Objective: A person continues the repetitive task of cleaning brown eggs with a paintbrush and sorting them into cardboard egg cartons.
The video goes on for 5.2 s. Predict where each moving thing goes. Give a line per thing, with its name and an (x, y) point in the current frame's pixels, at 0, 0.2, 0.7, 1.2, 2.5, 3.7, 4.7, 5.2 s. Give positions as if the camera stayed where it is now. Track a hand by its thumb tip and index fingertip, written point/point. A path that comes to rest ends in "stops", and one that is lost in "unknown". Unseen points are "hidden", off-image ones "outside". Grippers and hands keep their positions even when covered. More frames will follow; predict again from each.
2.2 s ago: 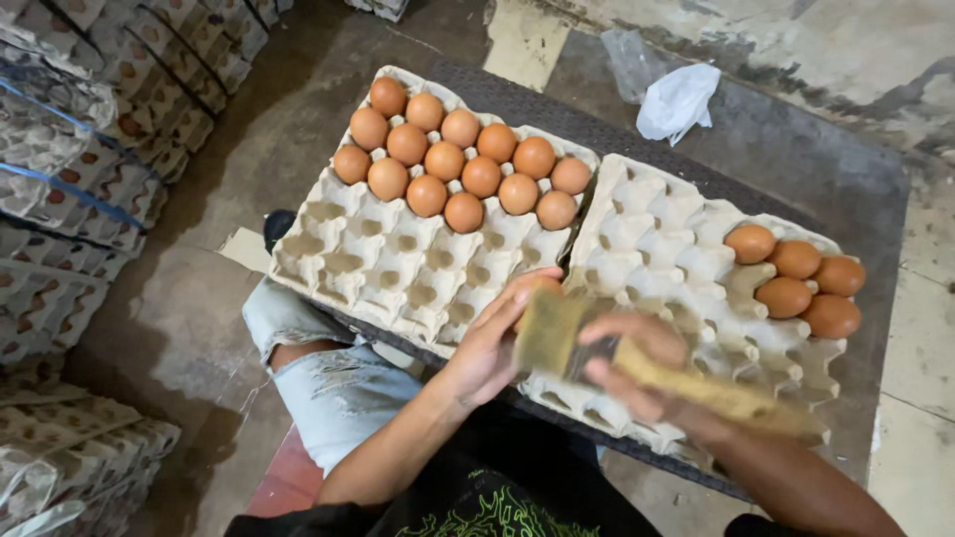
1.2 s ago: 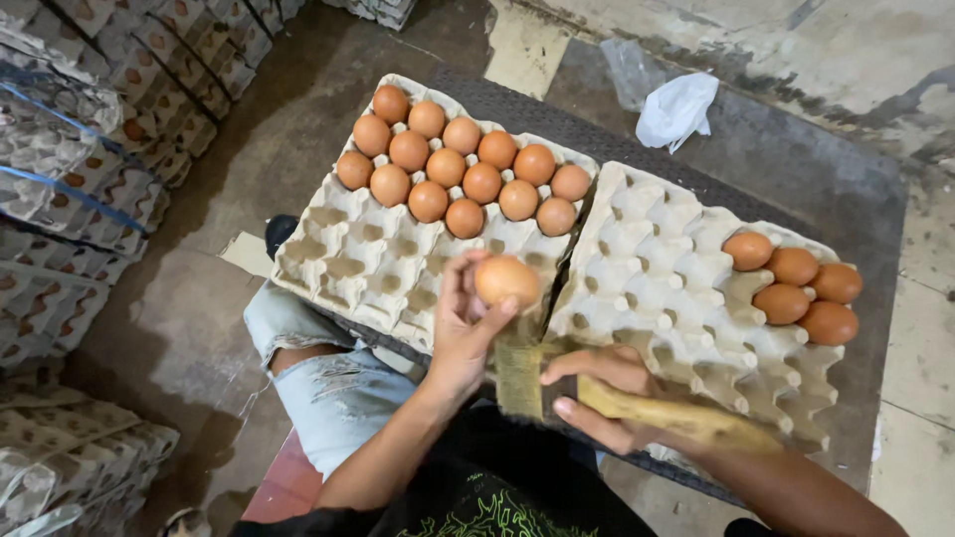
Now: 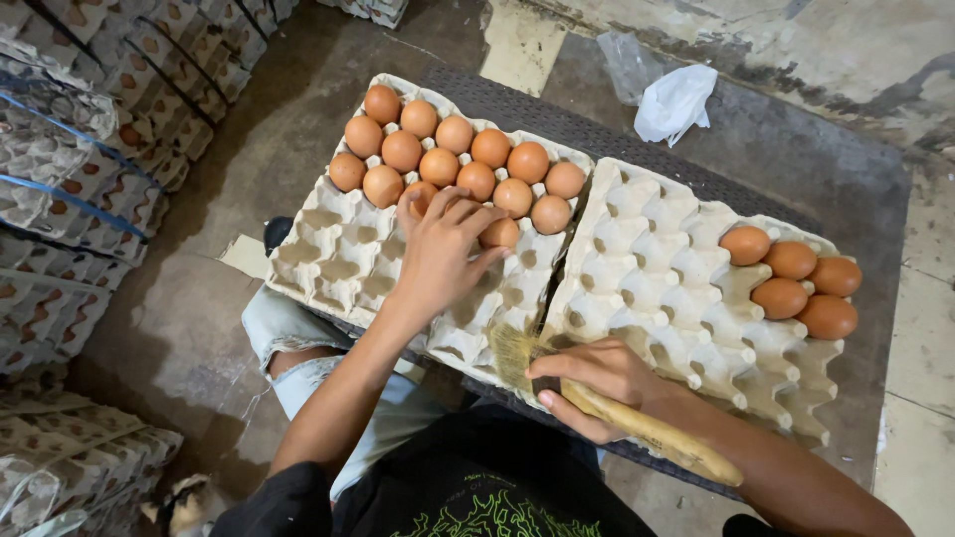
wooden-handled paintbrush: (601, 403) (601, 404) (602, 410) (615, 418) (646, 364) (654, 352) (670, 333) (666, 336)
brown egg: (745, 243) (745, 243) (745, 243) (754, 244) hidden (518, 307) (528, 326) (532, 321)
left hand: (511, 262)/(504, 223) (511, 255)/(508, 221) (642, 238)/(609, 206) (761, 270)/(758, 253) (528, 293)/(550, 289) (526, 317)/(537, 294) (521, 309)/(555, 293) (521, 303)/(553, 295)
right hand: (541, 395)/(533, 381) (542, 396)/(533, 381) (540, 400)/(532, 383) (551, 403)/(524, 382) (592, 347)/(592, 322) (600, 362)/(595, 335) (615, 337)/(608, 303) (617, 333)/(609, 301)

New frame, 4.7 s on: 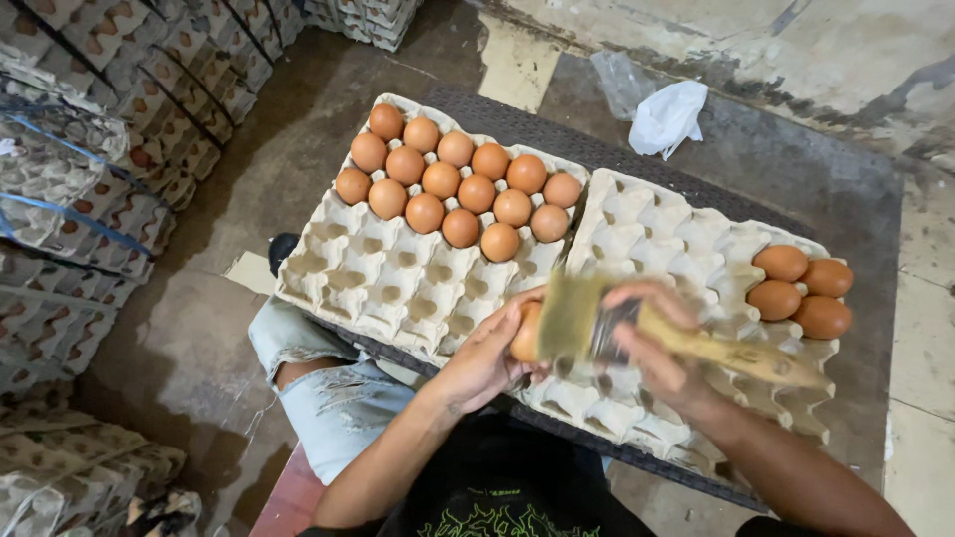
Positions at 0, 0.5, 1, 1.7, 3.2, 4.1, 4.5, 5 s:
wooden-handled paintbrush: (664, 334) (660, 337) (663, 340) (652, 357) (669, 341) (606, 411) (603, 408) (615, 422)
brown egg: (527, 331) (532, 327) (533, 312) (526, 311) (514, 304) (538, 261) stops
brown egg: (774, 300) (774, 300) (774, 300) (774, 300) (774, 300) (774, 300) (774, 300) (687, 261)
left hand: (520, 316)/(553, 299) (520, 310)/(551, 301) (522, 310)/(545, 290) (511, 305)/(539, 290) (522, 317)/(521, 287) (536, 295)/(551, 260) (532, 297)/(566, 249) (795, 339)/(834, 273)
right hand: (611, 340)/(604, 308) (613, 335)/(605, 305) (612, 324)/(606, 292) (588, 360)/(583, 331) (610, 334)/(600, 309) (543, 399)/(530, 385) (543, 396)/(533, 382) (551, 405)/(542, 387)

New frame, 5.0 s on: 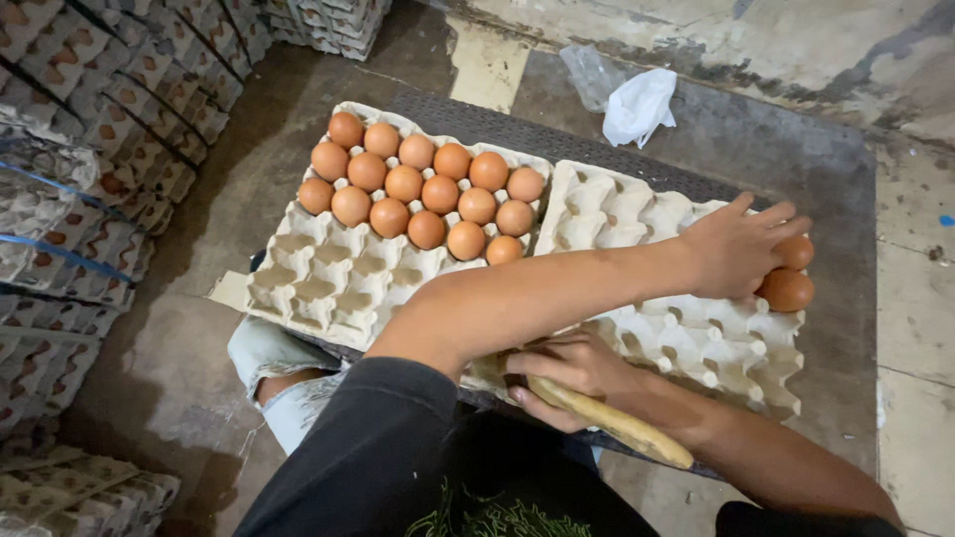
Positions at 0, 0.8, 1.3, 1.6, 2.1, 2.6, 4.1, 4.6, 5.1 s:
wooden-handled paintbrush: (582, 407) (622, 374) (558, 351) (578, 341) (585, 340) (596, 334) (606, 314) stops
brown egg: (641, 245) (455, 178) (433, 282) (452, 284) (457, 290) (457, 292) (478, 303) (478, 306) (478, 312)
left hand: (765, 316)/(798, 247) (476, 186)/(482, 147) (436, 281)/(453, 254) (437, 274)/(467, 260) (459, 293)/(479, 277) (457, 291)/(489, 276) (481, 316)/(500, 295) (476, 296)/(508, 277) (473, 296)/(501, 280)
right hand: (519, 396)/(509, 378) (553, 369)/(536, 341) (498, 357)/(484, 336) (518, 352)/(509, 329) (524, 359)/(514, 337) (535, 347)/(527, 323) (556, 346)/(541, 320) (540, 336)/(527, 305) (548, 335)/(537, 300)

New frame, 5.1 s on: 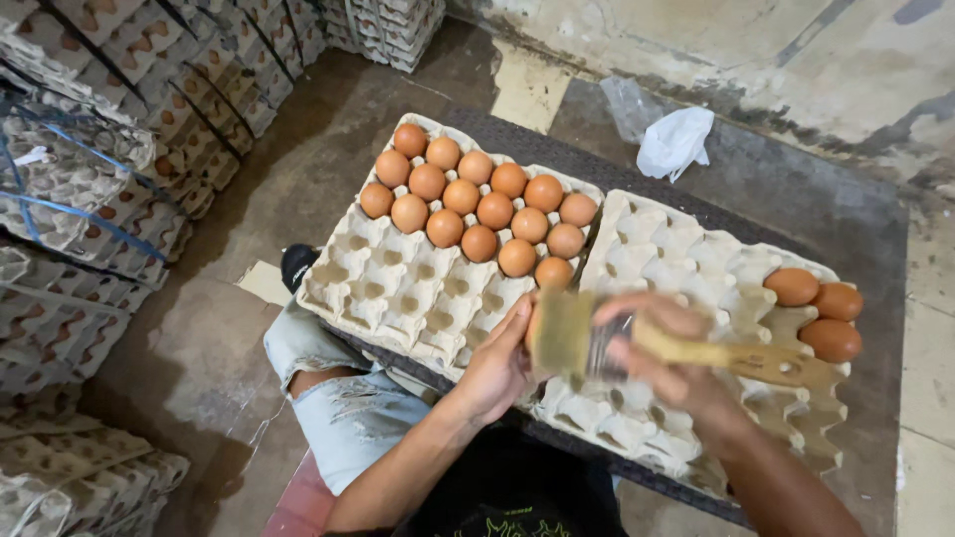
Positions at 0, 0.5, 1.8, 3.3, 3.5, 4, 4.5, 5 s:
wooden-handled paintbrush: (668, 349) (671, 348) (667, 373) (613, 378) (599, 380) (594, 383) (595, 396) (607, 401)
brown egg: (534, 330) (529, 325) (523, 303) (344, 229) (348, 228) (354, 229) stops
brown egg: (791, 286) (791, 286) (791, 286) (791, 286) (791, 286) (791, 286) (791, 286) (806, 249)
left hand: (528, 314)/(555, 301) (528, 307)/(553, 294) (525, 322)/(515, 297) (369, 245)/(331, 219) (375, 240)/(344, 219) (379, 248)/(352, 222) (573, 254)/(565, 200) (830, 322)/(855, 277)
right hand: (606, 360)/(596, 325) (607, 352)/(598, 320) (595, 388)/(586, 366) (548, 369)/(540, 347) (544, 371)/(535, 352) (544, 368)/(525, 352) (539, 372)/(524, 352) (556, 378)/(551, 372)

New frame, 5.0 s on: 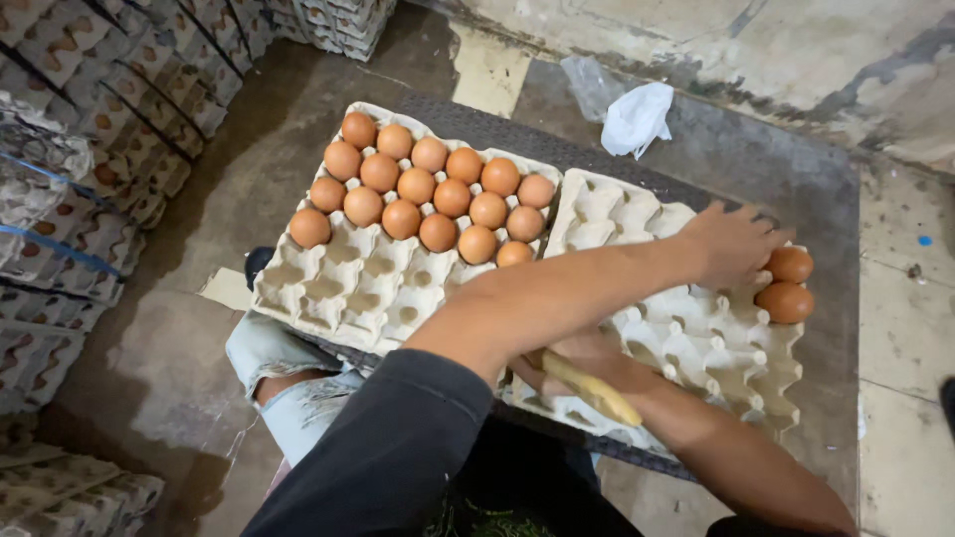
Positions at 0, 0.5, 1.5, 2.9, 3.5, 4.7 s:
wooden-handled paintbrush: (575, 379) (558, 363) (591, 372) (624, 319) (610, 343) (601, 344)
brown egg: (745, 216) (761, 168) (465, 294) (485, 307) stops
left hand: (782, 283)/(803, 237) (796, 203)/(806, 150) (465, 291)/(496, 267) (469, 295)/(501, 280) (478, 327)/(499, 295) (470, 311)/(506, 294)
right hand: (523, 361)/(518, 355) (503, 353)/(527, 348) (511, 373)/(498, 353) (559, 312)/(552, 285) (547, 373)/(536, 346) (534, 374)/(516, 351)

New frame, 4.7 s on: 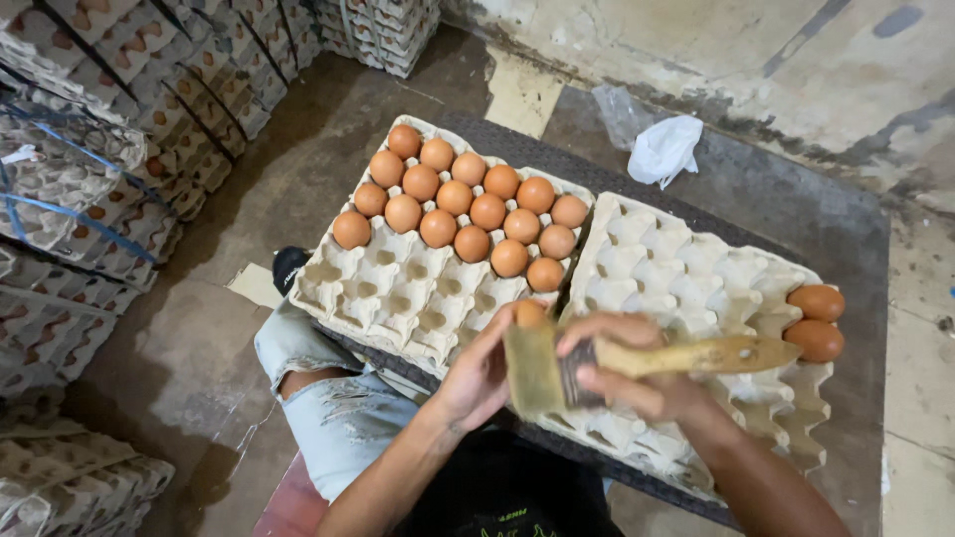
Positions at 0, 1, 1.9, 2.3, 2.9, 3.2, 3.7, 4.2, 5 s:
wooden-handled paintbrush: (642, 361) (653, 362) (663, 367) (670, 358) (655, 372) (671, 346) (608, 394) (597, 391) (601, 403)
brown egg: (528, 318) (515, 317) (519, 307) (518, 308) (509, 311) (511, 317) (404, 257) (384, 240) (388, 245)
left hand: (508, 319)/(543, 306) (496, 309)/(526, 291) (515, 325)/(516, 293) (516, 325)/(522, 298) (508, 306)/(534, 293) (490, 308)/(533, 296) (432, 282)/(396, 245) (409, 254)/(378, 234) (699, 304)/(719, 246)
right hand: (572, 384)/(556, 360) (584, 383)/(568, 358) (597, 377)/(587, 353) (594, 354)/(588, 325) (581, 386)/(565, 364) (603, 351)/(595, 328) (543, 383)/(533, 364) (540, 379)/(528, 361) (547, 373)/(532, 356)

